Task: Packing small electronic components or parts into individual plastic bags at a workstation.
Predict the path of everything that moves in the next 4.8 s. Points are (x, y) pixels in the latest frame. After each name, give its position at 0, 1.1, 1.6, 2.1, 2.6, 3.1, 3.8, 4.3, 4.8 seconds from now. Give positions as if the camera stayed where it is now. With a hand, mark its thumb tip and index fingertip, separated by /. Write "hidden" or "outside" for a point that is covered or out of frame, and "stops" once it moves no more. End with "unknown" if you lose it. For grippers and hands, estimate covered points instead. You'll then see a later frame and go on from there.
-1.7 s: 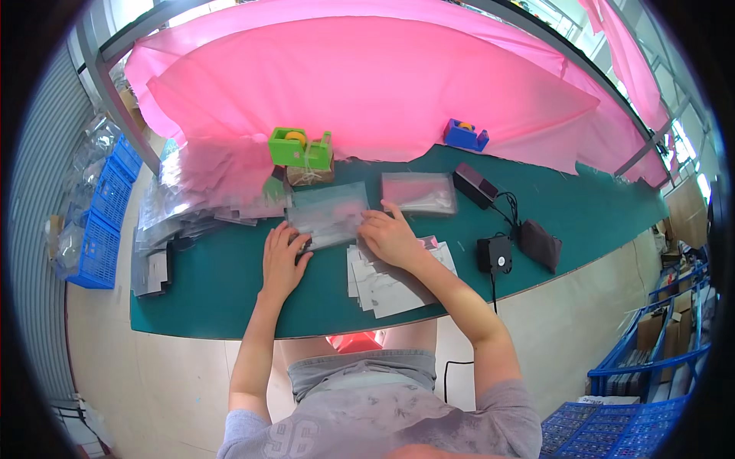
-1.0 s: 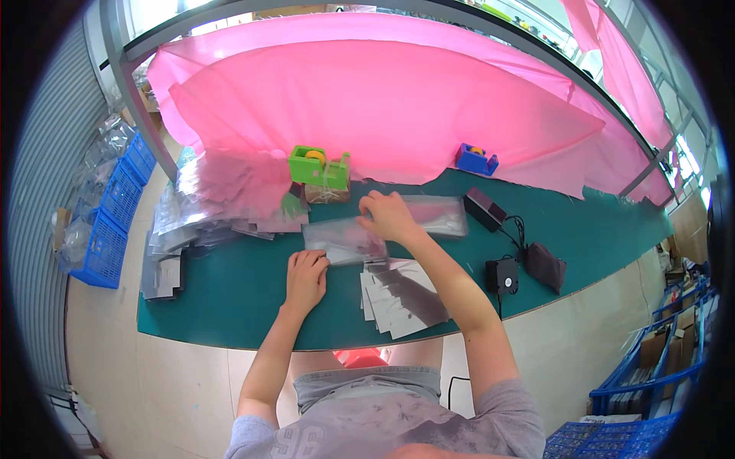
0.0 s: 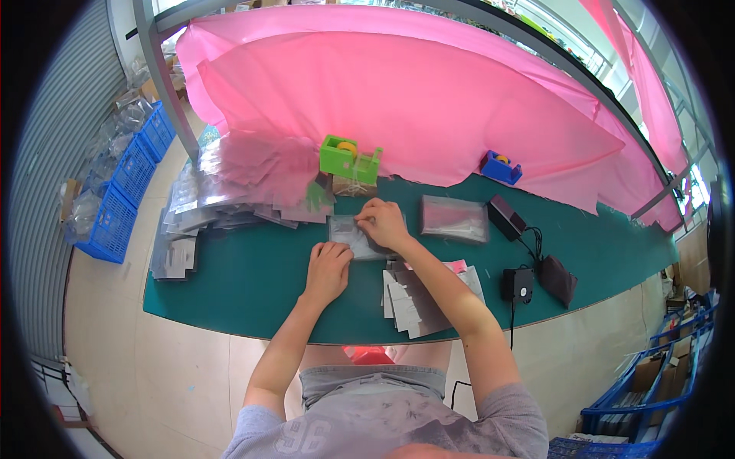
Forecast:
clear plastic bag: hidden hidden hidden hidden (422, 309) (431, 321) (421, 335) stops
left hand: (345, 262)/(349, 256) (348, 261)/(346, 253) (384, 295)/(386, 287) (381, 304)/(384, 299) (383, 307)/(384, 304) (423, 342)/(427, 306) (416, 342)/(430, 317) (418, 346)/(428, 332) (414, 347)/(416, 334)
right hand: (358, 224)/(357, 223) (409, 343)/(398, 294) (413, 333)/(414, 325) (413, 339)/(408, 326) (423, 339)/(418, 323) (455, 330)/(454, 321) (428, 340)/(428, 329) (428, 338)/(433, 335) (428, 339)/(432, 335)

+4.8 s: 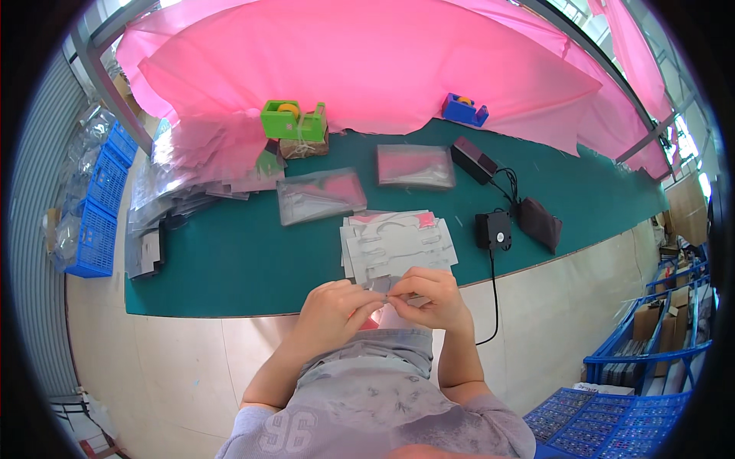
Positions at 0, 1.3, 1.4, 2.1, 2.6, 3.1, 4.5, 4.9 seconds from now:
clear plastic bag: (382, 293) (375, 291) (378, 284) (336, 288) (333, 291) (361, 284) (377, 284) (382, 282)
left hand: (377, 308)/(378, 294) (350, 305)/(358, 292) (348, 294)/(357, 275) (374, 287)/(371, 260) (373, 293)/(376, 274) (369, 302)/(369, 292) stops
right hand: (392, 298)/(394, 294) (411, 281)/(413, 277) (419, 273)/(421, 268) (381, 278)/(379, 242) (382, 289)/(379, 273) (388, 287)/(387, 284) (415, 278)/(416, 274) (427, 274)/(427, 271)

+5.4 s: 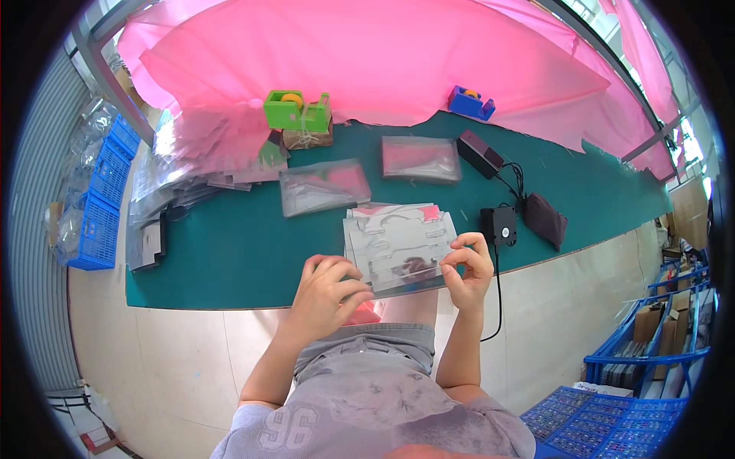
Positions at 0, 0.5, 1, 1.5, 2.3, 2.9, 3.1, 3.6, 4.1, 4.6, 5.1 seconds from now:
clear plastic bag: (396, 278) (399, 271) (363, 272) (367, 278) (369, 281) (369, 280) (365, 279) (329, 280) (336, 288) (355, 285) (370, 288)
left hand: (366, 300)/(363, 287) (342, 282)/(345, 247) (353, 277)/(364, 249) (374, 282)/(378, 247) (363, 293)/(360, 280) (346, 282)/(354, 263) (349, 285)/(353, 248) (366, 277)/(366, 245) (373, 287)/(376, 267) (374, 289)/(372, 277) (373, 295)/(371, 287)
right hand: (443, 266)/(445, 263) (452, 264)/(452, 263) (378, 283)/(370, 244) (387, 273)/(380, 254) (388, 276)/(386, 272) (402, 267)/(399, 262) (389, 279)/(379, 262) (376, 272)/(377, 233) (385, 278)/(380, 264) (391, 276)/(389, 271) (400, 271)/(400, 266)

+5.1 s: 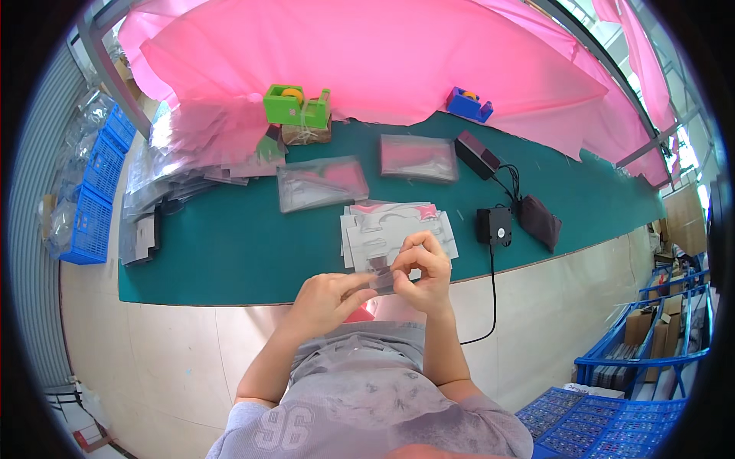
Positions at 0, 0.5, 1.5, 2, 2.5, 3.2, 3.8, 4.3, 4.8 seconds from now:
stack of clear plastic bags: (322, 184) (322, 184) (322, 184) (322, 184) (322, 184) (322, 184) (316, 184) (313, 181) (334, 175)
clear plastic bag: (367, 286) (381, 282) (369, 270) (325, 171) (321, 182) (322, 184) (318, 185) (316, 182) (335, 175)
left hand: (370, 293)/(368, 285) (362, 297)/(364, 290) (329, 272)/(332, 262) (299, 204)/(292, 190) (298, 212)/(295, 209) (301, 214)/(300, 208) (301, 214)/(299, 208) (301, 214)/(299, 208) (314, 202)/(317, 191)
right hand: (397, 270)/(397, 265) (419, 262)/(419, 257) (418, 250)/(413, 241) (363, 185)/(362, 185) (355, 179)/(353, 167) (332, 169)/(331, 156) (309, 167)/(314, 162) (310, 160)/(311, 156) (355, 161)/(356, 152)

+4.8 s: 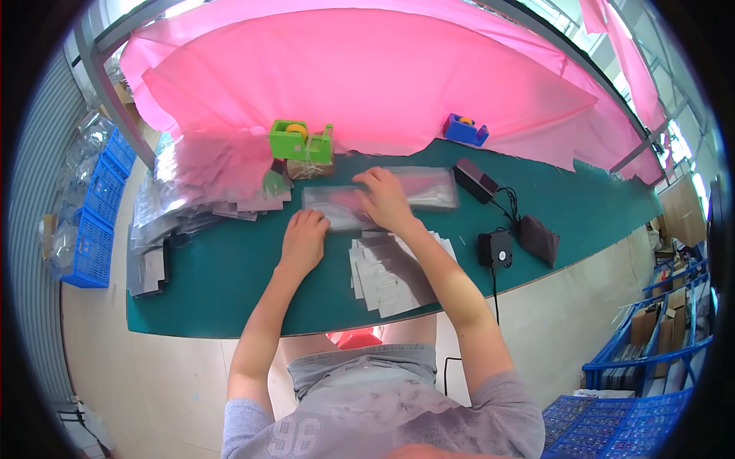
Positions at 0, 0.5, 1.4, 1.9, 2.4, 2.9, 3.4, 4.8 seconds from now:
fanned pile of whitish sheets: (400, 274) (403, 273) (341, 283) stops
clear plastic bag: hidden hidden (350, 311) (358, 310) (369, 287) (374, 313) (377, 314) (364, 313)
left hand: (322, 235)/(325, 224) (375, 276)/(366, 239) (343, 333)/(347, 298) (334, 306)/(337, 301) (319, 309)/(327, 310) (376, 315)/(380, 278) (379, 317)/(385, 297) (366, 316)/(367, 305)
right hand: (361, 193)/(362, 185) (435, 253)/(446, 254) (370, 327)/(360, 297) (379, 305)/(377, 282) (410, 284)/(412, 258) (394, 312)/(389, 284) (394, 315)/(395, 301) (378, 313)/(371, 287)

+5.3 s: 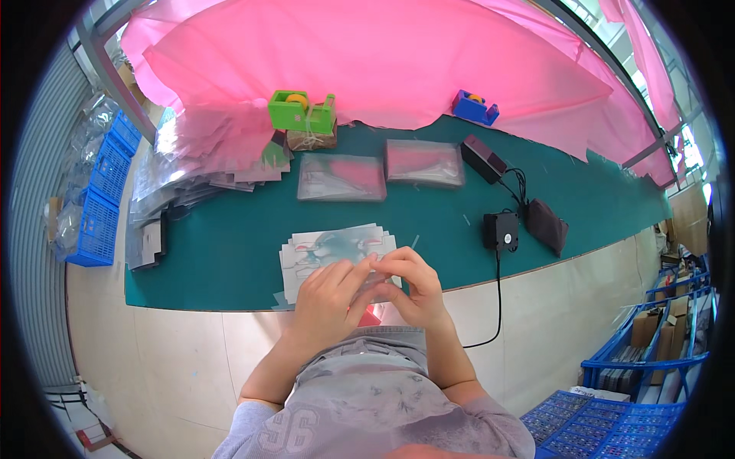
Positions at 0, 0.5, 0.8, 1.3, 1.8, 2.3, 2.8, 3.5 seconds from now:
clear plastic bag: (335, 290) (337, 294) (360, 289) (377, 289) (382, 293) (388, 292) (388, 290) (360, 289)
left hand: (370, 290)/(373, 257) (369, 288)/(372, 267) (367, 292)/(368, 277) (374, 295)/(372, 285) (371, 299)/(369, 292) (368, 304)/(364, 297) (357, 309)/(355, 299) (351, 305)/(356, 251)
right hand: (376, 286)/(375, 262) (374, 282)/(373, 271) (377, 279)/(378, 274) (395, 272)/(395, 270) (410, 269)/(412, 267) (425, 264)/(426, 265) (432, 262)/(432, 263) (388, 303)/(378, 279)

